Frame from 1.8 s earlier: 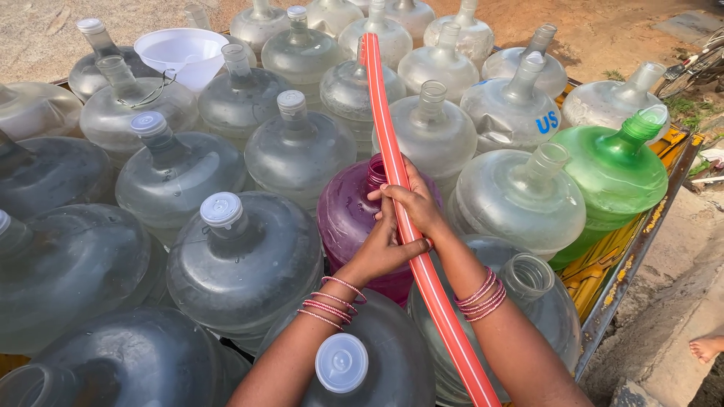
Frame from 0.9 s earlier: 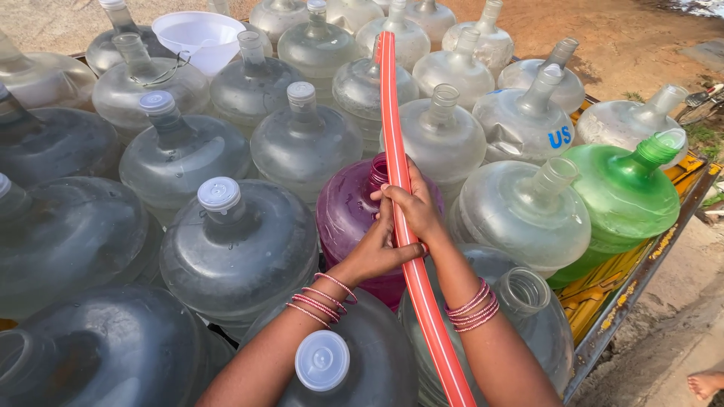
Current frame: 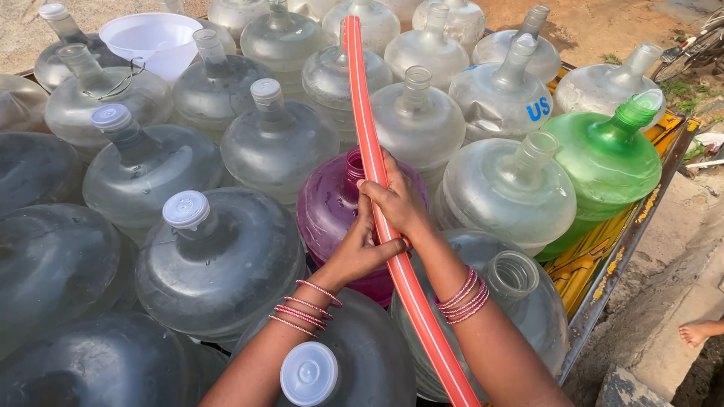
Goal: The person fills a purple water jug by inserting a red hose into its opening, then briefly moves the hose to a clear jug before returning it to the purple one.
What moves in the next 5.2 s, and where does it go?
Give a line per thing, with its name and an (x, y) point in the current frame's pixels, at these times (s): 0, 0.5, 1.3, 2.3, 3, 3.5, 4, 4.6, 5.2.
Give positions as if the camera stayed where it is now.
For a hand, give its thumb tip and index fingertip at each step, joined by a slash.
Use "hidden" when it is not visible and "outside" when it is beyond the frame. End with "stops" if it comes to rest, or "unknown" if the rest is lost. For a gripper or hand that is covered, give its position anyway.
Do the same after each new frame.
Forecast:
right hand: (363, 183)/(373, 142) (363, 183)/(374, 144) (365, 182)/(379, 145) (365, 185)/(378, 145) (364, 185)/(373, 146) (363, 188)/(381, 147) (368, 188)/(386, 143) stops

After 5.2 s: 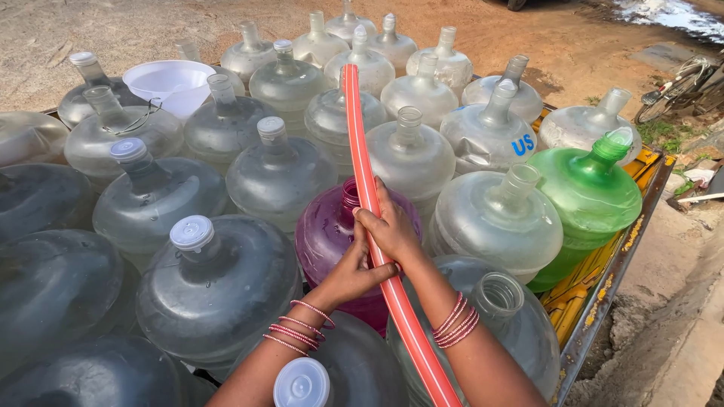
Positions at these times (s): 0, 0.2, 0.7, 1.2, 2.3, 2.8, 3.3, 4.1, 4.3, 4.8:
right hand: (358, 211)/(380, 175) (357, 210)/(378, 173) (357, 211)/(376, 173) (358, 210)/(376, 172) (353, 210)/(359, 173) (353, 212)/(361, 172) (355, 213)/(370, 174) (353, 212)/(368, 173) (351, 212)/(366, 171) (350, 212)/(360, 176)

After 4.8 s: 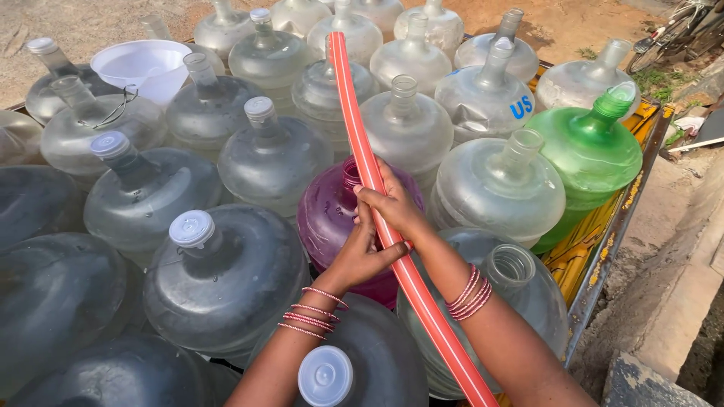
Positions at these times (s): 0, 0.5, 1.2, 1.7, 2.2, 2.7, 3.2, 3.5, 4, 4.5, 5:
red striped hose: (388, 231) (386, 225) (389, 224) (392, 227) (392, 230) (396, 223) (393, 182) (505, 179) (557, 242) (536, 262) (525, 275)
left hand: (407, 243)/(368, 182) (408, 231)/(361, 180) (406, 237)/(364, 180) (405, 238)/(361, 179) (403, 238)/(363, 179) (403, 238)/(366, 179) (409, 245)/(400, 202) (525, 276)/(507, 235) (578, 360)/(566, 350) (569, 320)/(562, 307) (550, 308)/(550, 309)
right hand: (359, 192)/(366, 155) (358, 187)/(366, 152) (362, 186)/(369, 151) (362, 186)/(370, 150) (363, 186)/(373, 151) (344, 126)/(373, 107) (356, 76)/(360, 69) (462, 62)/(459, 39) (515, 153)/(505, 126) (478, 149)/(468, 132) (486, 171)/(477, 165)

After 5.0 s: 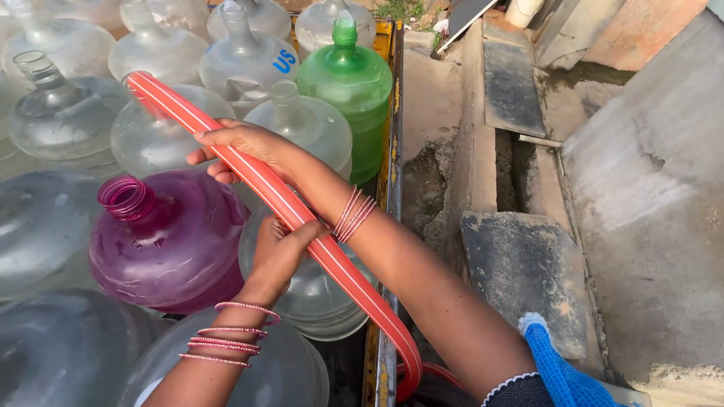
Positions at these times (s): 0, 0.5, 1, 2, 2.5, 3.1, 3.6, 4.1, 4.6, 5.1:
red striped hose: (293, 211) (285, 208) (285, 207) (288, 205) (271, 216) (236, 258) (229, 253) (228, 252) (239, 245) (229, 254)
left hand: (319, 227)/(325, 227) (321, 227)/(323, 227) (322, 228)/(319, 222) (317, 226)/(315, 225) (282, 211)/(287, 214) (183, 192)/(182, 227) (210, 203)/(163, 197) (207, 202)/(162, 195) (182, 195)/(165, 194) (187, 195)/(125, 198)
right hand: (201, 137)/(200, 134) (204, 151)/(203, 147) (203, 145)/(203, 145) (212, 141)/(209, 142) (238, 148)/(207, 170) (241, 251)/(224, 253) (247, 284)/(222, 261) (241, 278)/(220, 268) (160, 140)/(161, 159) (131, 167)/(123, 169)

